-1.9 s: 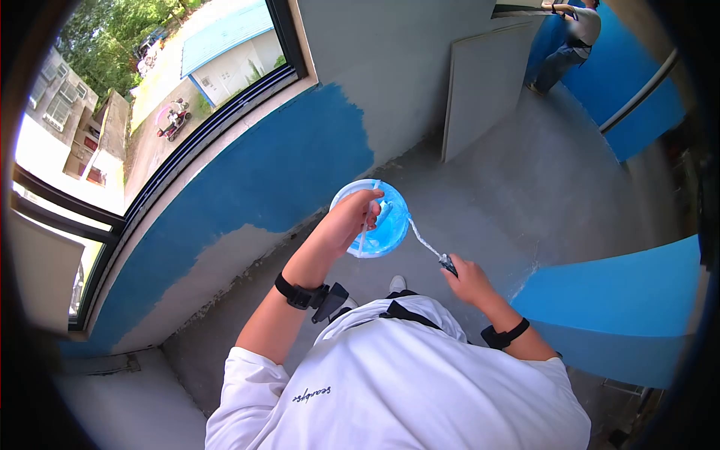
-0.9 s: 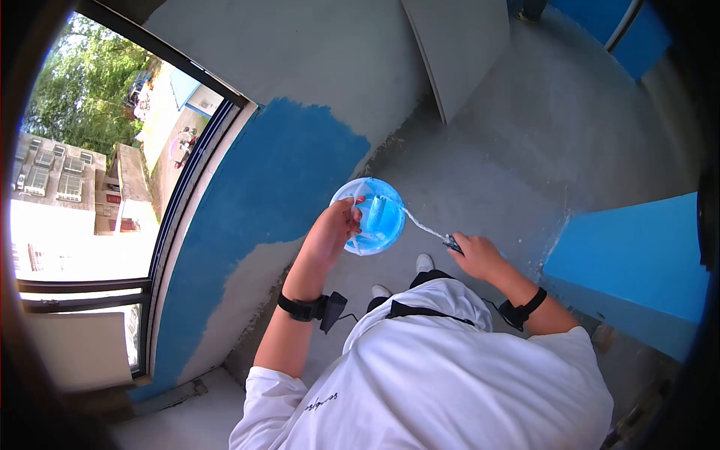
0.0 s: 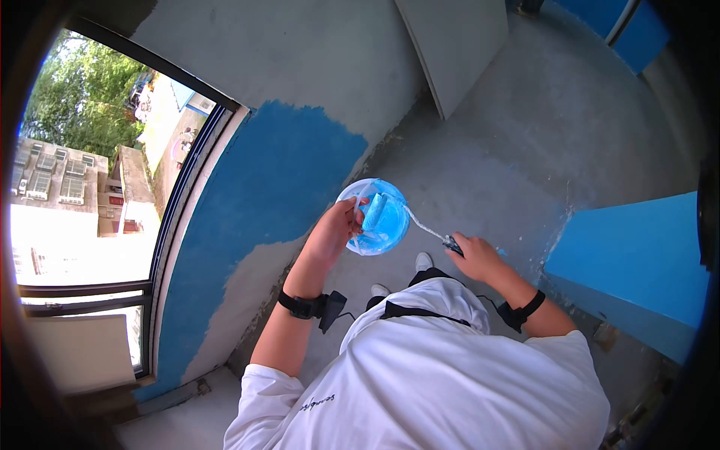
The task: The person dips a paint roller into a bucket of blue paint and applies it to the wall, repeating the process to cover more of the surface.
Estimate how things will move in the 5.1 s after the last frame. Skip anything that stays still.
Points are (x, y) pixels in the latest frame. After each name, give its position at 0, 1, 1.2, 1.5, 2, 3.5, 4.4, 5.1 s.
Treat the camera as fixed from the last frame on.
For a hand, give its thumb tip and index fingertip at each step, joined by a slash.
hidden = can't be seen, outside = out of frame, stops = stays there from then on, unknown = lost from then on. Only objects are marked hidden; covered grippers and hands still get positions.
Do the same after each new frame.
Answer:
small plastic bucket of blue paint: (372, 217) (368, 222) (363, 223) (357, 227) (348, 228) (249, 254) (249, 233) (295, 220)
small paint roller with black handle: (416, 223) (420, 229) (419, 229) (417, 229) (413, 230) (325, 254) (319, 238) (350, 229)
left hand: (351, 201)/(370, 204) (354, 202)/(369, 206) (355, 203)/(367, 206) (354, 204)/(370, 206) (351, 207)/(362, 213) (246, 229)/(255, 238) (237, 214)/(251, 211) (278, 209)/(293, 205)
right hand: (450, 251)/(458, 245) (449, 260)/(459, 254) (446, 260)/(457, 255) (444, 258)/(456, 255) (438, 258)/(449, 256) (343, 288)/(357, 285) (342, 269)/(357, 266) (375, 257)/(388, 254)

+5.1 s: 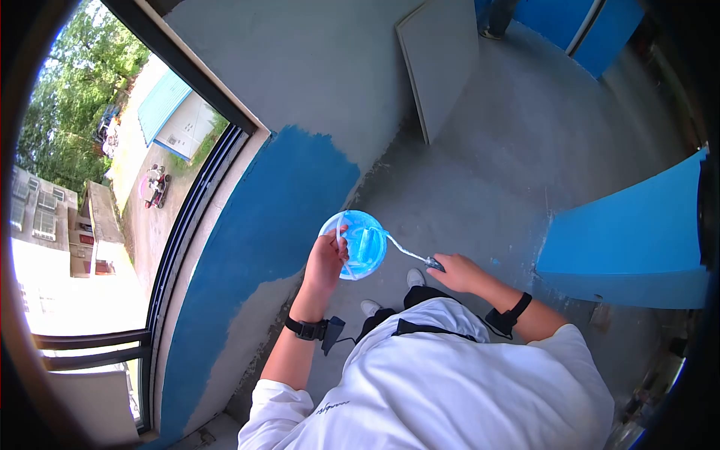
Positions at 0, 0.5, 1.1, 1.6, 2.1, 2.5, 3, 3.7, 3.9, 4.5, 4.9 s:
small plastic bucket of blue paint: (353, 244) (377, 231) (372, 222) (352, 240) (331, 266) (329, 263) (343, 261) stops
small paint roller with black handle: (401, 249) (409, 240) (405, 231) (389, 238) (370, 256) (363, 257) (360, 253) (357, 249) (356, 251) (359, 246) (362, 247)
left hand: (334, 233)/(348, 228) (352, 234)/(366, 224) (356, 230)/(365, 223) (342, 251)/(350, 240) (344, 269)/(345, 263) (340, 268)/(341, 262) (348, 262)/(349, 263) (345, 257)/(345, 261) (341, 255)/(342, 258) stops
right hand: (431, 270)/(440, 267) (440, 258)/(446, 255) (435, 241)/(440, 238) (418, 248)/(425, 243) (397, 265)/(406, 258) (381, 259)/(387, 255) (377, 248)/(380, 243) (368, 248)/(371, 244) (369, 250)/(371, 247) (372, 244)/(376, 242) (375, 243)/(379, 242)

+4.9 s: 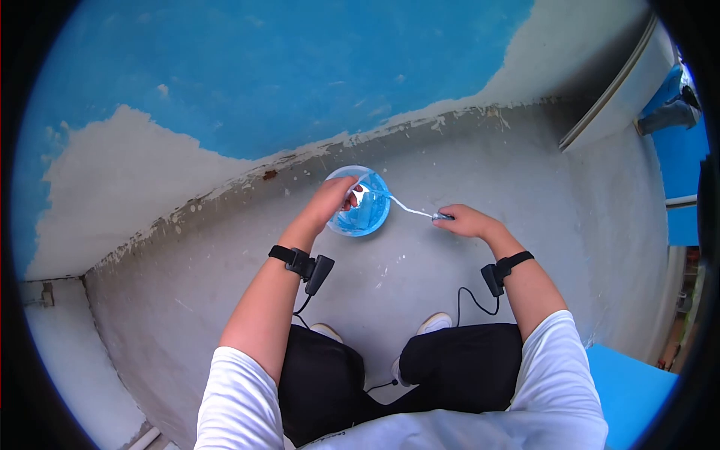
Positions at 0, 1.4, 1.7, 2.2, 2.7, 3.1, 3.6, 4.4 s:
small plastic bucket of blue paint: (358, 201) (382, 190) stops
small paint roller with black handle: (405, 208) (474, 127) (477, 121) (481, 119) (488, 118) (490, 114) (508, 111) (494, 121)
right hand: (437, 222)/(443, 224) (479, 141)/(478, 152) (484, 136)/(483, 147) (484, 133)/(484, 143) (495, 133)/(491, 137) (494, 125)/(494, 129) (511, 128)/(511, 131) (505, 140)/(503, 142)

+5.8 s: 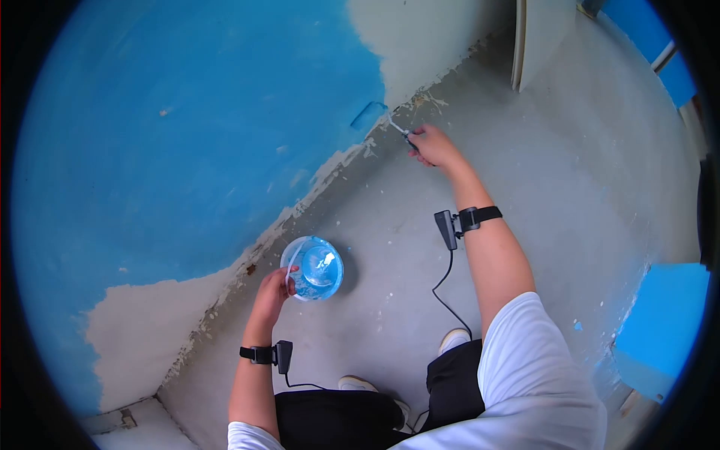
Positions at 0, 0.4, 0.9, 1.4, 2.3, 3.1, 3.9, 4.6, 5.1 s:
small plastic bucket of blue paint: (312, 268) (315, 267) (305, 277) (279, 291) stops
small paint roller with black handle: (393, 124) (396, 131) (384, 141) (354, 164) (354, 162) (344, 171) (339, 181) (343, 175) (344, 168)
left hand: (283, 271)/(297, 270) (285, 274)/(297, 272) (279, 274)/(291, 277) (273, 279)/(278, 289) (274, 281)/(278, 292) (273, 280)/(281, 288) stops
right hand: (408, 135)/(411, 136) (399, 144)/(404, 143) (407, 157)/(406, 159) (375, 173)/(377, 174) (375, 165)/(377, 167) (365, 178)/(368, 180) (352, 188)/(356, 190) (358, 183)/(362, 183) (363, 178)/(366, 180)

